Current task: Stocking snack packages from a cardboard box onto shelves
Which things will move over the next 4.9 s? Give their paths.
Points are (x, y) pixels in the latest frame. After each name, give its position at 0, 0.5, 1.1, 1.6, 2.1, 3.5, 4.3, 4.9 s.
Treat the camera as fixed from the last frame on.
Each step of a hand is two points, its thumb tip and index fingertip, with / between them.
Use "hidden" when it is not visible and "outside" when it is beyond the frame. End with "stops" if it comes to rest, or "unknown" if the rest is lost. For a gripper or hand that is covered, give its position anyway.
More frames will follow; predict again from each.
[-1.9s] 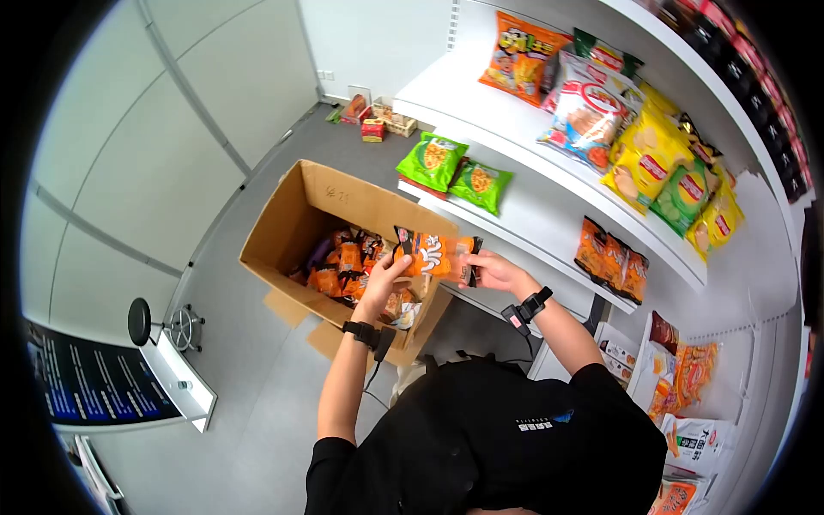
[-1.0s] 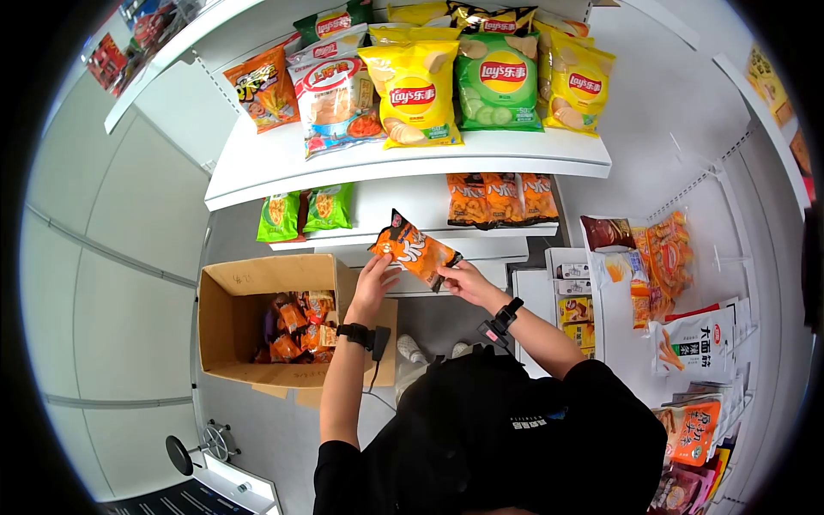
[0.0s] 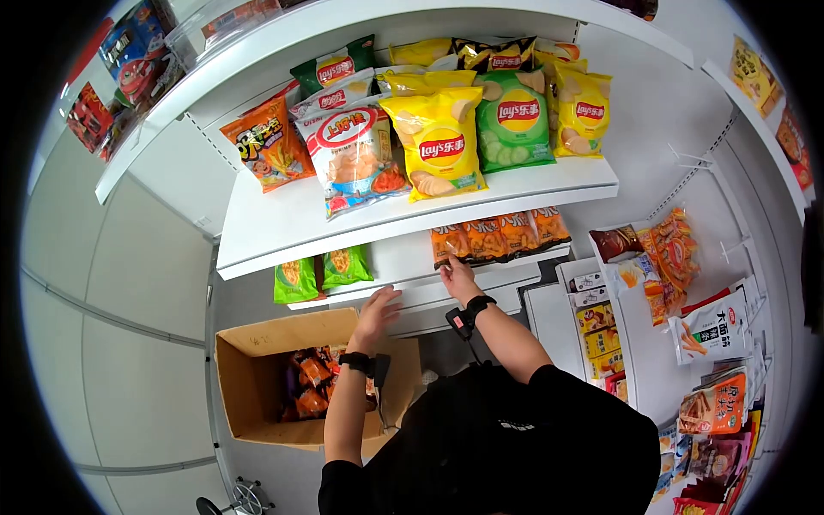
left hand: (388, 291)/(393, 288) (389, 289)/(394, 287) (406, 303)/(409, 301) (385, 341)/(391, 338) (317, 403)/(322, 409) (282, 435)/(287, 430) stops
right hand: (450, 255)/(453, 256) (456, 253)/(450, 262) (470, 259)/(457, 275) (465, 278)/(455, 293) (386, 304)/(386, 317) (297, 345)/(309, 350) (313, 357)/(319, 356) (318, 360)/(324, 359)

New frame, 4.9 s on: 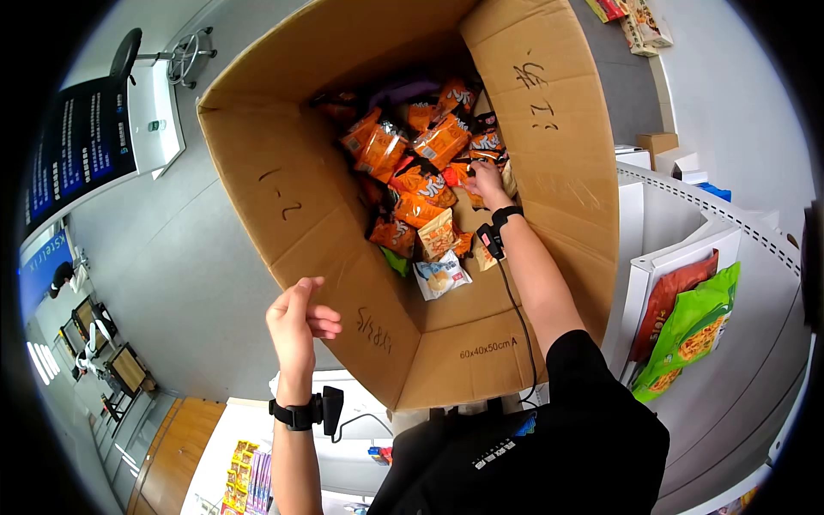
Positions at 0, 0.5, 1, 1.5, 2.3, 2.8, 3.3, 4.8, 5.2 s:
orange snack bag with black edges: (469, 176) (418, 191) (393, 232) (395, 383) (513, 436) (556, 473) (611, 448) (628, 417) (640, 416)
left hand: (302, 280)/(322, 283) (302, 289)/(324, 291) (301, 300)/(322, 299) (319, 313)/(333, 304) (453, 475)/(458, 452) (535, 508)/(529, 494) (595, 478)/(594, 460) (624, 438)/(624, 412) (560, 423)/(554, 409)
right hand: (471, 162)/(472, 163) (429, 181)/(429, 185) (433, 241)/(415, 228) (512, 494)/(459, 447) (590, 499)/(568, 485) (592, 497)/(587, 487) (574, 509)/(571, 503) (568, 507)/(567, 501) (566, 498)/(563, 493)

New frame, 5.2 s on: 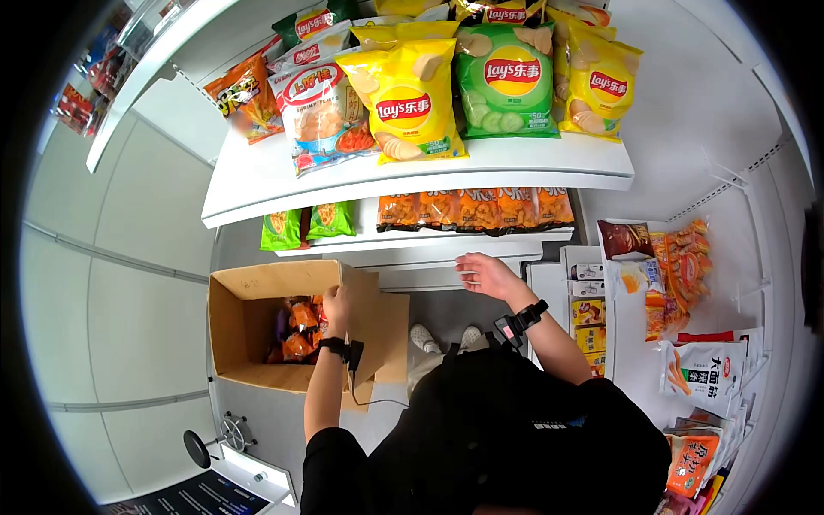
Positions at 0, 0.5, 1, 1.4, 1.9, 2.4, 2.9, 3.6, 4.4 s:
left hand: (343, 286)/(345, 289) (316, 358)/(320, 363) (297, 375)/(304, 374) (269, 375)/(278, 371) (258, 374)/(266, 371) (239, 373)/(246, 370) (238, 371)/(244, 368) (240, 368)/(249, 369) (244, 371)/(253, 372)
right hand: (469, 257)/(460, 263) (446, 268)/(439, 276) (392, 289)/(388, 298) (353, 300)/(353, 308) (318, 316)/(332, 317) (298, 304)/(313, 309) (285, 308)/(300, 306) (292, 315)/(303, 313) (297, 319)/(302, 318)

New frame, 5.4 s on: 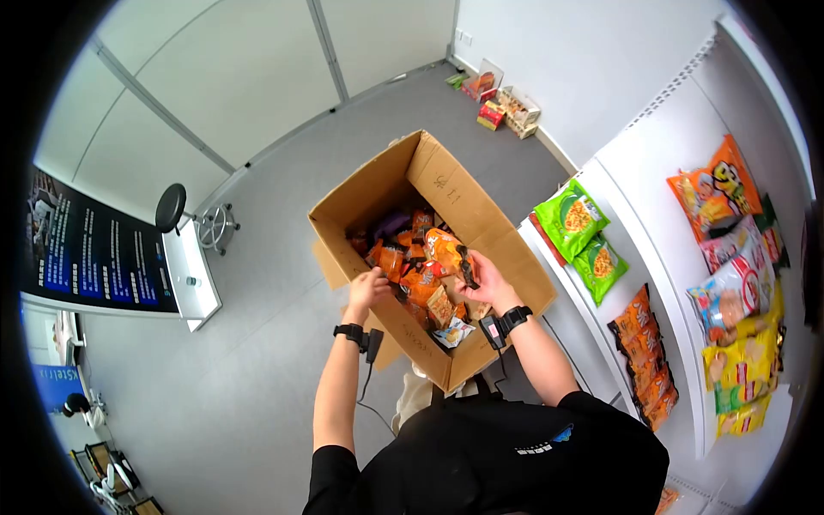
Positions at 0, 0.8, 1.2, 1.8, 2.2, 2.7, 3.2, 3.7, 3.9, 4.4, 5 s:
orange snack bag with black edges: (447, 254) (459, 302) (501, 321) (601, 363) (640, 388) (661, 413) (658, 411) (658, 409) (663, 399) stops
left hand: (378, 268)/(382, 273) (427, 308)/(430, 286) (508, 324)/(479, 283) (610, 377)/(607, 371) (632, 398)/(623, 376) (628, 401)/(620, 381) (620, 398)/(611, 380) (610, 392)/(601, 374) (596, 384)/(588, 367) (501, 344)/(497, 338) (390, 300)/(389, 297)
right hand: (469, 247)/(458, 256) (483, 321)/(460, 326) (534, 374)/(520, 358) (615, 407)/(609, 396) (646, 422)/(644, 415) (666, 426)/(666, 422) (662, 426)/(659, 421) (662, 425)/(660, 422) (660, 433)/(655, 429) (633, 419)/(628, 415) (593, 349)/(586, 345)

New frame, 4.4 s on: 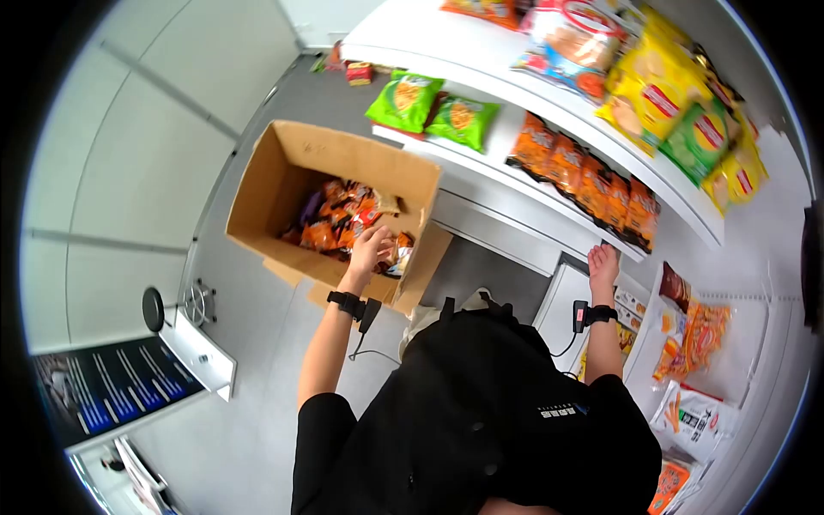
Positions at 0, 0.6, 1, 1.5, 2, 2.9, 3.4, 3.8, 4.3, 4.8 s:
orange snack bag with black edges: hidden hidden hidden (355, 242) (355, 242) (355, 242) (355, 242) (347, 232) (333, 220) (290, 217)
left hand: (383, 228)/(386, 228) (296, 250)/(301, 251) (280, 245)/(286, 248) (276, 244)/(284, 244) (278, 244)/(285, 244) (280, 245)/(288, 246) (280, 245)/(288, 246) (280, 245)/(288, 246) (279, 237)/(289, 245) (281, 210)/(305, 219)
right hand: (608, 245)/(602, 244) (478, 185)/(474, 187) (422, 162)/(419, 167) (364, 156)/(363, 162) (337, 188)/(340, 194) (373, 230)/(373, 232) (364, 229)/(365, 230) (351, 224)/(352, 226) (338, 210)/(341, 210) (304, 239)/(307, 236)

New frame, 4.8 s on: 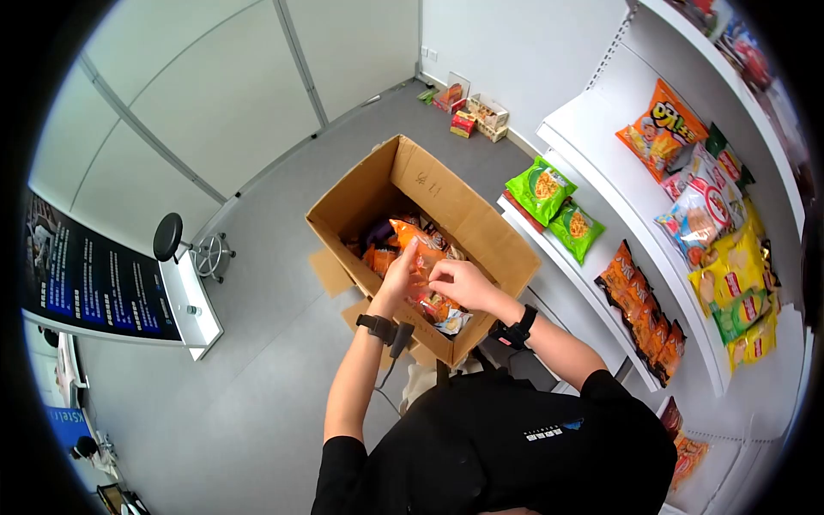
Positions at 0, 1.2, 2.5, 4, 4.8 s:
orange snack bag with black edges: (418, 252) (539, 289) (655, 334) (653, 326) (653, 326)
left hand: (412, 241)/(424, 259) (540, 291)/(550, 290) (638, 345)/(625, 330) (531, 306)/(530, 307) (386, 277)/(389, 280)
right hand: (435, 284)/(437, 282) (567, 330)/(557, 321) (658, 344)/(651, 347) (624, 342)/(622, 342) (572, 305)/(569, 306)

